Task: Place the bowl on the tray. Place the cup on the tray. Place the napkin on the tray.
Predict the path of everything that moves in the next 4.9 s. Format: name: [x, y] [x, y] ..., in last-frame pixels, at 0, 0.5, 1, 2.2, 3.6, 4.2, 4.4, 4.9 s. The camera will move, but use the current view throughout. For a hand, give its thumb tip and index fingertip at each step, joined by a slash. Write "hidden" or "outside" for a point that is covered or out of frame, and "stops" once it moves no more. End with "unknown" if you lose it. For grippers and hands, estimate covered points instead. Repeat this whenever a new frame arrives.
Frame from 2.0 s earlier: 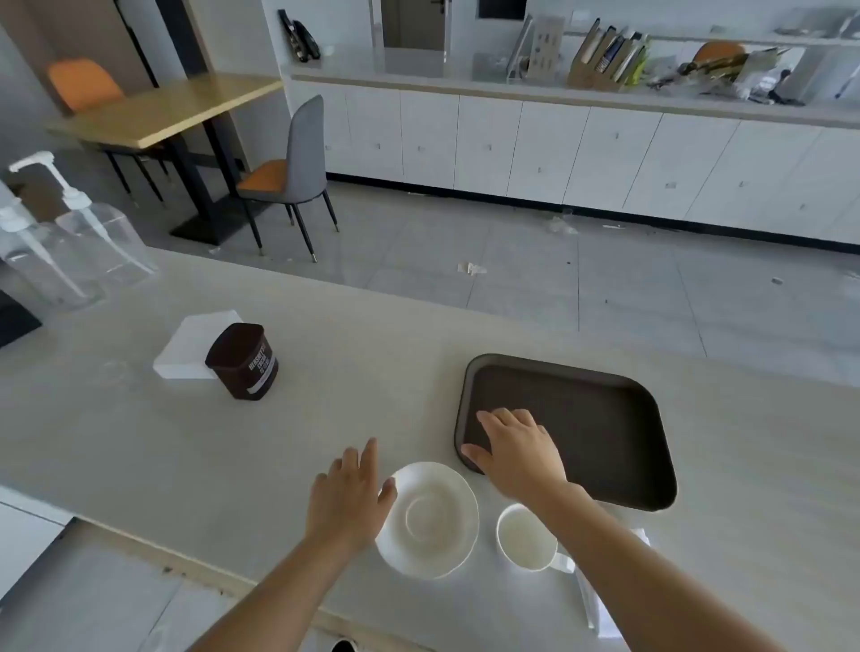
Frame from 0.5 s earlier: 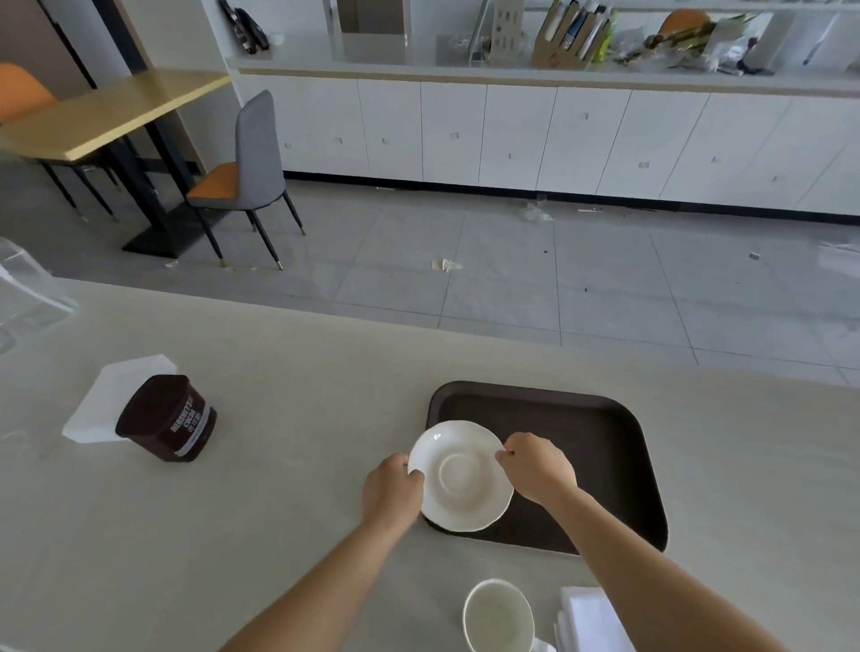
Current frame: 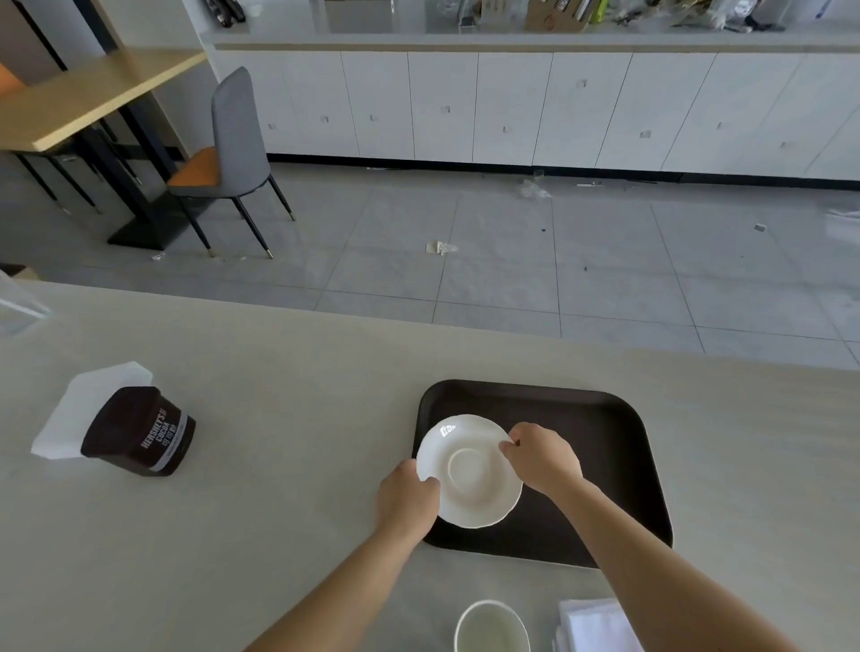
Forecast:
white cup with handle: [492, 632] [492, 632] [492, 632] [560, 490] [552, 486] stops
folded white napkin: [597, 629] [597, 629] [597, 629] [597, 629] [597, 629] outside [636, 616] [652, 456]
left hand: [424, 485]/[429, 481] [407, 499]/[410, 499] [383, 550]/[373, 506] stops
right hand: [507, 441]/[513, 454] [510, 448]/[519, 438] [572, 628]/[537, 615] [593, 520]/[588, 515] [633, 636]/[670, 596] outside [665, 641]/outside [679, 471]/[700, 473]

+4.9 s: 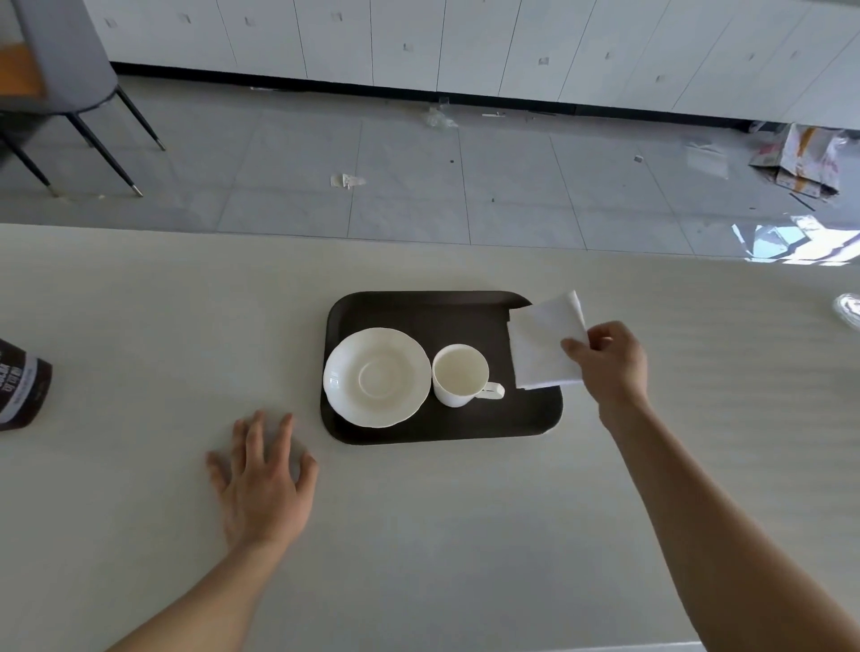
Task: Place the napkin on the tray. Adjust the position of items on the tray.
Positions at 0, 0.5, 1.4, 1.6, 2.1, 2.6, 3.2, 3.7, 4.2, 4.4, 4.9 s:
shallow white bowl: [378, 378] [378, 378] [378, 378] [378, 378] [378, 378] [377, 377] [381, 354] [378, 333] stops
folded white napkin: [547, 343] [519, 349] [503, 355] [523, 338] stops
right hand: [566, 343]/[583, 341] [547, 364]/[550, 342] [505, 337]/[502, 328] [474, 329]/[474, 319] [407, 327]/[412, 323] [410, 336]/[410, 340] [422, 326]/[417, 326] [423, 320]/[421, 318] [421, 324]/[422, 321] [420, 323]/[421, 317] [430, 323]/[430, 324]

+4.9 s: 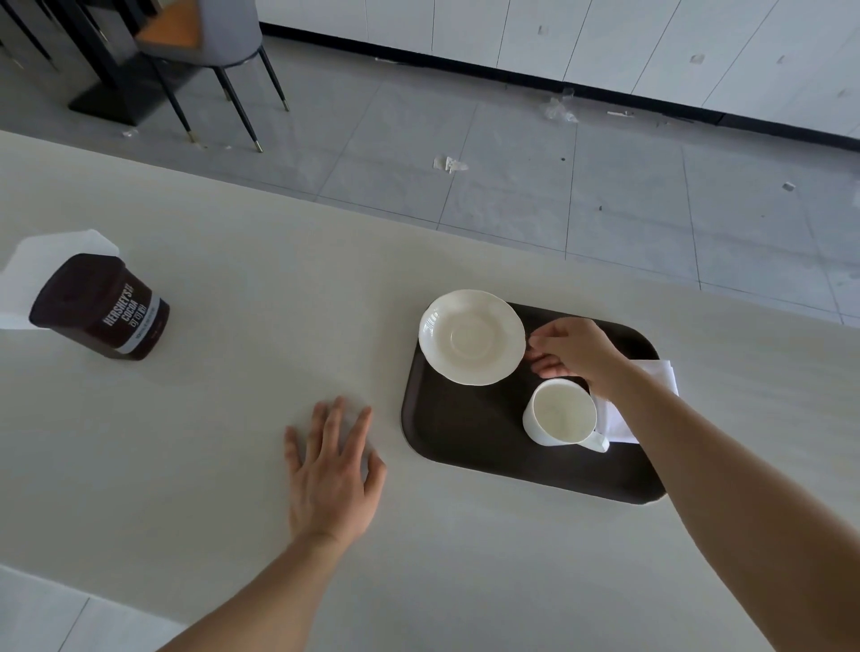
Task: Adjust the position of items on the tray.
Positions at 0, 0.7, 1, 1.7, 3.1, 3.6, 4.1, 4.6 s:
white cup with handle: [560, 413] [560, 413] [559, 413] [565, 375] [563, 350] stops
left hand: [368, 455]/[362, 415] [368, 457]/[363, 416] [367, 457]/[362, 416] [367, 457]/[362, 416] [368, 458]/[362, 416] [368, 457]/[363, 416] [368, 457]/[363, 418] [401, 446]/[391, 429]
right hand: [533, 344]/[532, 345] [625, 447]/[599, 430] [586, 444]/[591, 447] [579, 401]/[587, 419] [559, 375]/[564, 401] [563, 373]/[563, 395] [560, 374]/[563, 394] [663, 418]/[656, 427]

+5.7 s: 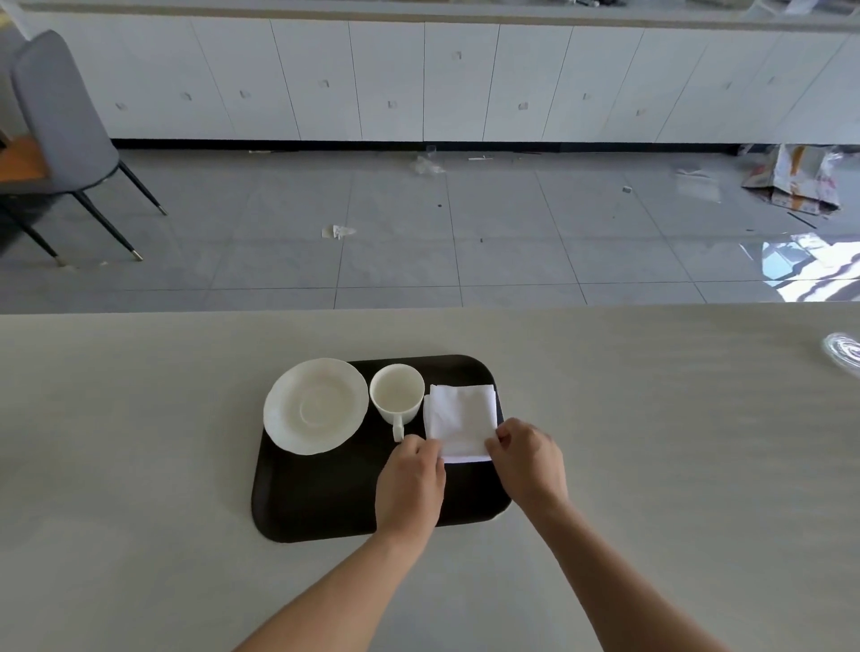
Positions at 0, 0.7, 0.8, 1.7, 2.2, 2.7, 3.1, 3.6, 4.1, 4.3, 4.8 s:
folded white napkin: [461, 422] [461, 419] [461, 417] [460, 401] [456, 394] [450, 394] [444, 397] [442, 396] [452, 394] stops
left hand: [438, 457]/[437, 460] [423, 484]/[442, 473] [423, 480]/[441, 474] [448, 489]/[449, 447] [450, 492]/[445, 449] [458, 482]/[448, 442] [459, 483]/[447, 443] [460, 484]/[446, 438] [462, 482]/[447, 436] stops
right hand: [499, 440]/[499, 443] [491, 458]/[489, 439] [490, 453]/[490, 436] [480, 442]/[484, 433] [478, 435]/[475, 422] [460, 402]/[467, 366] [453, 403]/[442, 366] [449, 398]/[442, 362] [474, 405]/[476, 371] [477, 419]/[484, 384] [478, 428]/[484, 390]

